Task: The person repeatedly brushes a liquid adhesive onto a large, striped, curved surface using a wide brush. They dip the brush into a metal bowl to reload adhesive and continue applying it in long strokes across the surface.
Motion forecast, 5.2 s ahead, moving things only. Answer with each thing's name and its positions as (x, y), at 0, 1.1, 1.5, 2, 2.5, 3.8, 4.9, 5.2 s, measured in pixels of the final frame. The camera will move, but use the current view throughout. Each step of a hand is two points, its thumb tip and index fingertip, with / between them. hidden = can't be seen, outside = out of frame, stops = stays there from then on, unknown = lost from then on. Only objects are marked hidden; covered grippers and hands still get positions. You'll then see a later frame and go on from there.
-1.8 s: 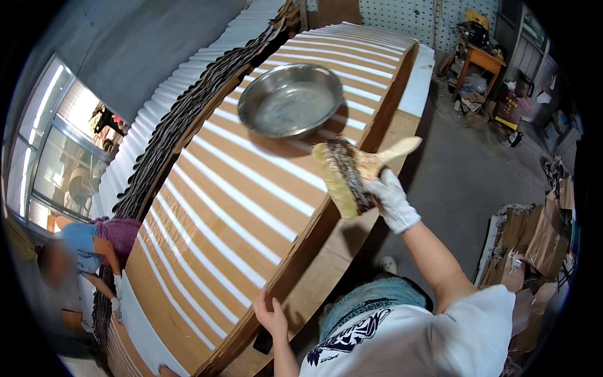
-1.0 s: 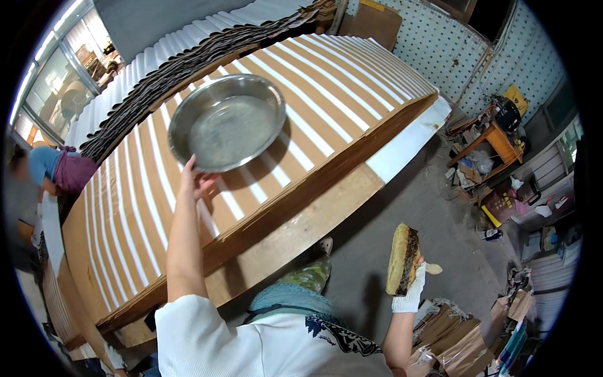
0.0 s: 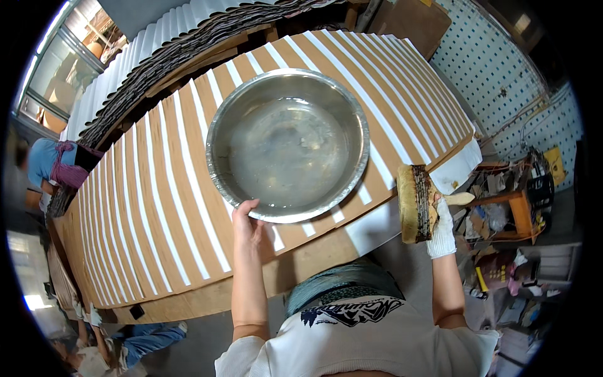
wide wooden brush: (421, 203) (378, 109) (377, 100) (193, 171) (126, 245) (99, 166) (142, 289) (142, 272)
round metal bowl: (287, 145) (339, 119) stops
left hand: (253, 198)/(256, 199) (290, 284)/(287, 278) (266, 368)/(271, 360) outside (178, 357)/(177, 352) (151, 320)/(147, 310) (147, 316)/(138, 302) (149, 313)/(141, 300)
right hand: (438, 194)/(424, 186) (378, 97)/(375, 97) (391, 87)/(386, 94) (193, 151)/(193, 157) (121, 243)/(122, 235) (102, 168)/(100, 160) (140, 286)/(138, 279) (141, 269)/(138, 263)

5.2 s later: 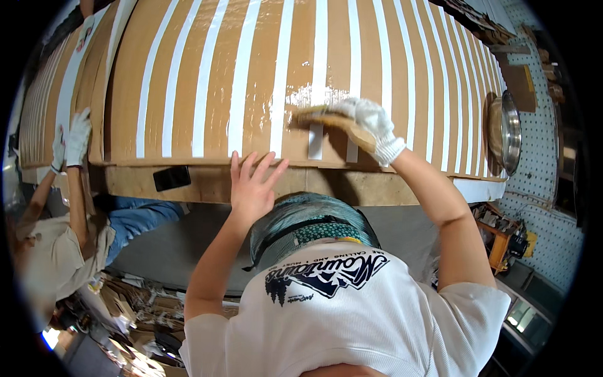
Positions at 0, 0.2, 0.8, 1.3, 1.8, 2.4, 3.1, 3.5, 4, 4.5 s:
wide wooden brush: (330, 120) (324, 90) outside (315, 79) (352, 100) (336, 135) outside outside outside outside
left hand: (267, 189)/(288, 163) (272, 184)/(293, 159) (274, 196)/(291, 177) (265, 188)/(289, 166) (274, 184)/(298, 159) (264, 184)/(286, 160) (256, 203)/(268, 181) (256, 199)/(268, 183) (261, 196)/(277, 181) (260, 198)/(276, 186)
right hand: (339, 116)/(331, 104) (338, 97)/(347, 88) outside (335, 75)/(321, 60) (355, 110)/(351, 98) (355, 138)/(357, 127) outside outside outside outside

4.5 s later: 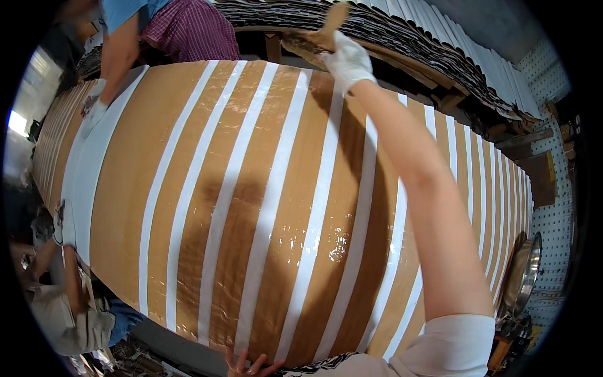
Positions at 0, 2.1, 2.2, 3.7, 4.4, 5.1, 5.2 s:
wide wooden brush: (313, 42) (363, 319) (358, 332) (333, 368) (379, 368) (388, 183) (335, 126)
left hand: (261, 365)/(278, 361) (270, 363)/(288, 351) (271, 364)/(289, 352) (248, 341)/(208, 330) (255, 344)/(202, 327) (268, 352)/(215, 336) (271, 354)/(217, 337)
right hand: (324, 56)/(330, 44) (373, 332)/(375, 315) (372, 338)/(372, 322) (345, 368)/(341, 360) (395, 364)/(388, 358) (393, 178)/(386, 172) (339, 119)/(343, 125)

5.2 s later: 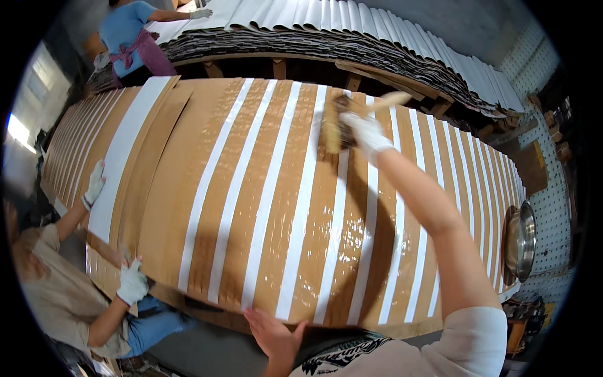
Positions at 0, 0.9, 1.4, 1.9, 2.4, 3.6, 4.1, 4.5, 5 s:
wide wooden brush: (344, 122) (443, 139) (250, 119) (438, 154) (321, 128) (288, 144) (297, 233) (317, 267) (371, 250)
left hand: (305, 323)/(255, 310) (297, 323)/(253, 312) (297, 317)/(256, 308) (302, 321)/(250, 310) (305, 323)/(251, 314) (302, 320)/(252, 309) (293, 321)/(255, 308) (267, 325)/(253, 308) (289, 311)/(247, 302)
right hand: (347, 116)/(348, 122) (444, 133)/(448, 139) (249, 118)/(262, 118) (438, 150)/(439, 153) (318, 128)/(327, 139) (299, 157)/(292, 140) (314, 252)/(310, 236) (334, 285)/(352, 276) (384, 275)/(387, 260)

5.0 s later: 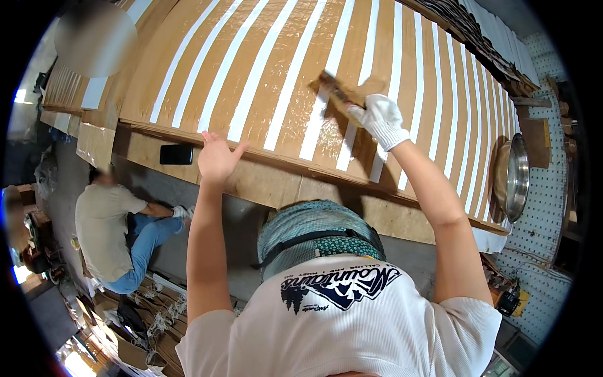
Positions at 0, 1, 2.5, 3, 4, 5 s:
wide wooden brush: (339, 92) (401, 18) (464, 136) (464, 136) (473, 131) (325, 148)
left hand: (248, 145)/(212, 136) (245, 164)/(204, 149) (226, 144)/(193, 141) (237, 141)/(210, 150) (252, 148)/(211, 137) (260, 148)/(213, 138)
right hand: (349, 116)/(355, 105) (400, 17)/(404, 24) (451, 187)/(448, 181) (458, 195)/(468, 186) (497, 137)/(495, 137) (349, 154)/(331, 145)

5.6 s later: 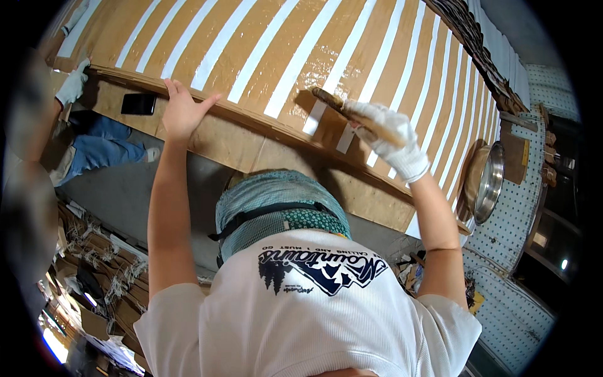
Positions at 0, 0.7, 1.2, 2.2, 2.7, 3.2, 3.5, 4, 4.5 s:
wide wooden brush: (349, 113) (243, 30) outside outside (442, 31) outside (437, 44) (317, 85) (267, 80)
left hand: (218, 97)/(171, 81) (219, 107)/(176, 88) (207, 119)/(167, 96) (217, 111)/(173, 97) (202, 120)/(168, 98) (208, 117)/(167, 96) (209, 114)/(171, 89) (218, 102)/(174, 84) (203, 116)/(190, 84)
right hand: (353, 129)/(348, 109) (247, 27)/(243, 14) outside outside (445, 23)/(448, 30) outside (437, 33)/(444, 44) (332, 88)/(306, 70) (279, 81)/(258, 62)

